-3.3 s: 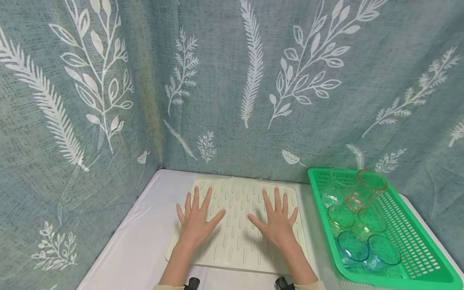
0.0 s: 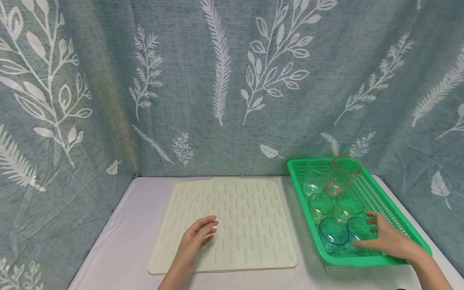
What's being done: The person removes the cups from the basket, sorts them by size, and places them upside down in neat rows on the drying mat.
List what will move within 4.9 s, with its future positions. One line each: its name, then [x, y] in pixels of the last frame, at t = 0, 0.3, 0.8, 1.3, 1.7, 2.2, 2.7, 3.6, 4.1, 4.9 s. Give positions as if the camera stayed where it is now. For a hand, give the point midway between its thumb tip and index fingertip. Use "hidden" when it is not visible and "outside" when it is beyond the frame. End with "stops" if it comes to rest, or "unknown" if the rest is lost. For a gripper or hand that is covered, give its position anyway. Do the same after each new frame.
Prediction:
small blue transparent cup: [358, 234] [358, 234] [357, 234] [361, 230] [367, 226] [362, 216] [322, 203] [255, 211] [239, 219] [231, 225]
right hand: [347, 222] [346, 227] [343, 232] [344, 227] [348, 221] [346, 210] [307, 198] [242, 210] [228, 217] [221, 225]

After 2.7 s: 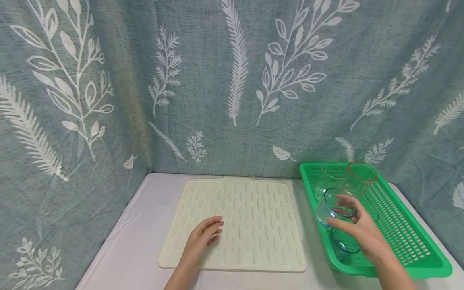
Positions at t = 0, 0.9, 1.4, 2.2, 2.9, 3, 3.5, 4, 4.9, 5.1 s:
small blue transparent cup: [336, 208] [266, 212] [250, 219] [242, 225] [240, 230] [240, 230] [240, 225] stops
left hand: [212, 217] [210, 215] [213, 215] [221, 219] [226, 222] [225, 221] [218, 217] [216, 217] [184, 222] [176, 226]
right hand: [320, 202] [253, 211] [238, 217] [232, 224] [228, 229] [228, 228] [233, 217] stops

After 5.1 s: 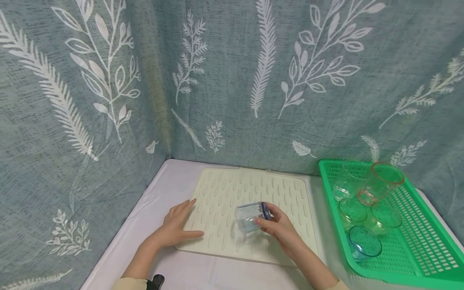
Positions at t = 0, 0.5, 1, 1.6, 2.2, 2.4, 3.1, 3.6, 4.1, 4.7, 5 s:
small blue transparent cup: [252, 217] [249, 216] [240, 198] [227, 178] [223, 178] stops
right hand: [248, 209] [243, 207] [233, 191] [219, 172] [214, 171] [214, 171] [227, 176] [243, 187] [257, 197] [289, 200] [312, 202]

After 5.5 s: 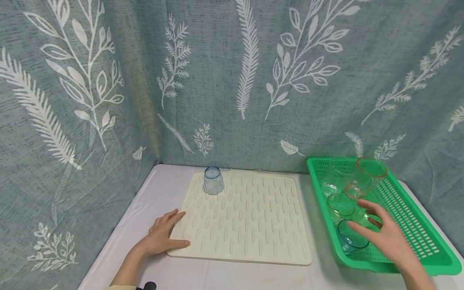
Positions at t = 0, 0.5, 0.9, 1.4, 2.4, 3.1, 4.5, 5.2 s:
small blue transparent cup: [352, 238] [352, 238] [352, 238] [352, 237] [352, 227] [353, 214] [272, 215] [262, 219]
right hand: [339, 208] [345, 227] [341, 234] [339, 236] [338, 227] [338, 210] [262, 215] [252, 218]

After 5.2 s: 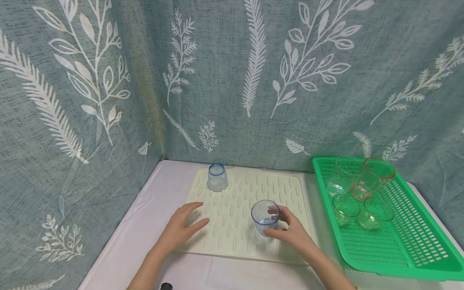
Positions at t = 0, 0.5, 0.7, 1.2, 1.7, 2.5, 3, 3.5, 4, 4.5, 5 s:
small blue transparent cup: [265, 217] [255, 218] [252, 221] [251, 224] [252, 222] [247, 212] [246, 212] [247, 203] [247, 190] [247, 186] [245, 182]
left hand: [198, 210] [227, 212] [233, 213] [239, 217] [235, 214] [225, 205] [224, 206] [210, 208] [185, 217] [184, 224] [184, 224]
right hand: [256, 216] [247, 217] [243, 220] [240, 224] [241, 217] [245, 210] [243, 210] [244, 201] [243, 187] [243, 180] [239, 176]

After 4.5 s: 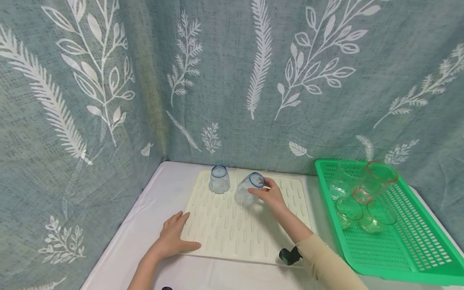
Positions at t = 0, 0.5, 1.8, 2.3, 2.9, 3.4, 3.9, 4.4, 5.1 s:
small blue transparent cup: [250, 188] [248, 184] [242, 181] stops
right hand: [245, 182] [241, 178] [236, 177] [245, 183] [257, 189] [281, 190] [314, 192] [339, 196] [361, 202]

